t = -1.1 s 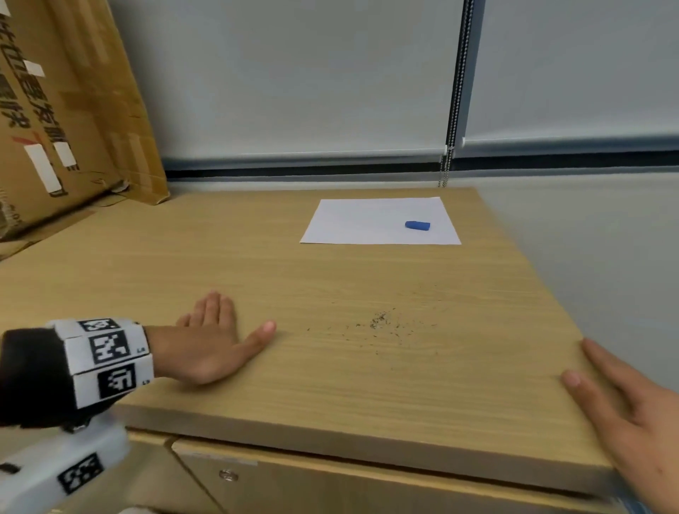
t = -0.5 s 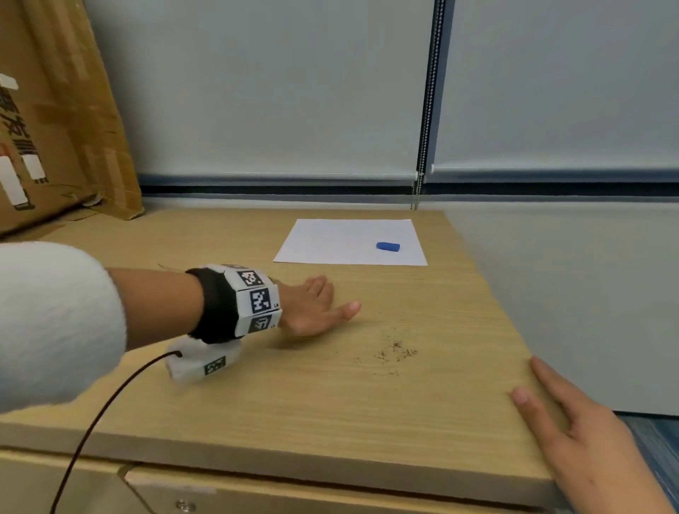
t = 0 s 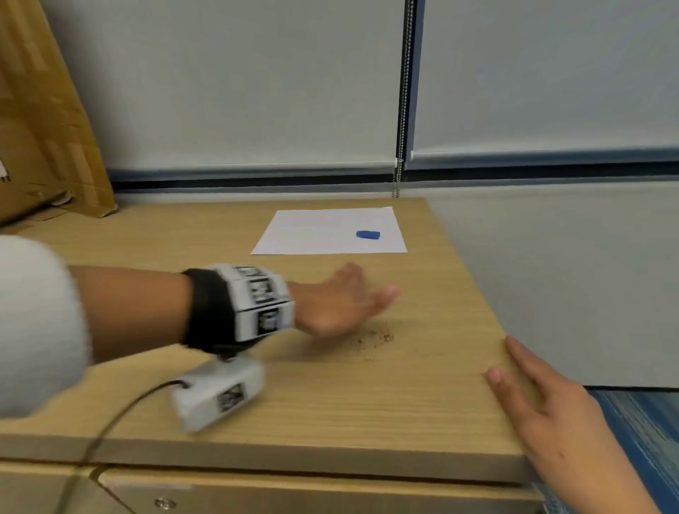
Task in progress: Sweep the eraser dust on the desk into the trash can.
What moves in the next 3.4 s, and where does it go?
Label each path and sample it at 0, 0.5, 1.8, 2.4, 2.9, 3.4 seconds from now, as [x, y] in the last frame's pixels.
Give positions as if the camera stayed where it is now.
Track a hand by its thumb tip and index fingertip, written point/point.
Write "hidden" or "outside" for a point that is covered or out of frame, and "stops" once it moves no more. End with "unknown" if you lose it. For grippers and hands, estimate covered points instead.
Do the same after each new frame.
dark eraser dust: [378, 338] [378, 338] [378, 338] [378, 338] [378, 338] [446, 325]
left hand: [402, 296]/[368, 306] [459, 331]/[380, 307] [411, 306]/[369, 276] [415, 362]/[346, 320] [427, 293]/[372, 276] [474, 333]/[431, 301]

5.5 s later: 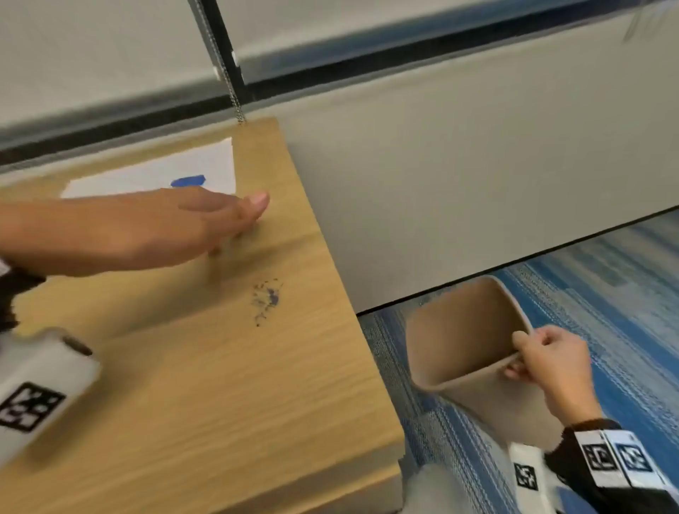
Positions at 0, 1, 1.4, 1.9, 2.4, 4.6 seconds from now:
beige plastic trash can: [477, 355] [498, 290] [501, 275] [507, 282] [502, 282] [438, 411]
left hand: [266, 180]/[250, 219] [333, 156]/[292, 181] [564, 280]/[397, 246] [224, 338]/[168, 298] [346, 211]/[273, 206] [340, 286]/[329, 219]
right hand: [515, 341]/[521, 346] [623, 264]/[651, 283] [617, 261]/[657, 288] [613, 253]/[672, 274] [617, 273]/[675, 291] [486, 423]/[496, 423]

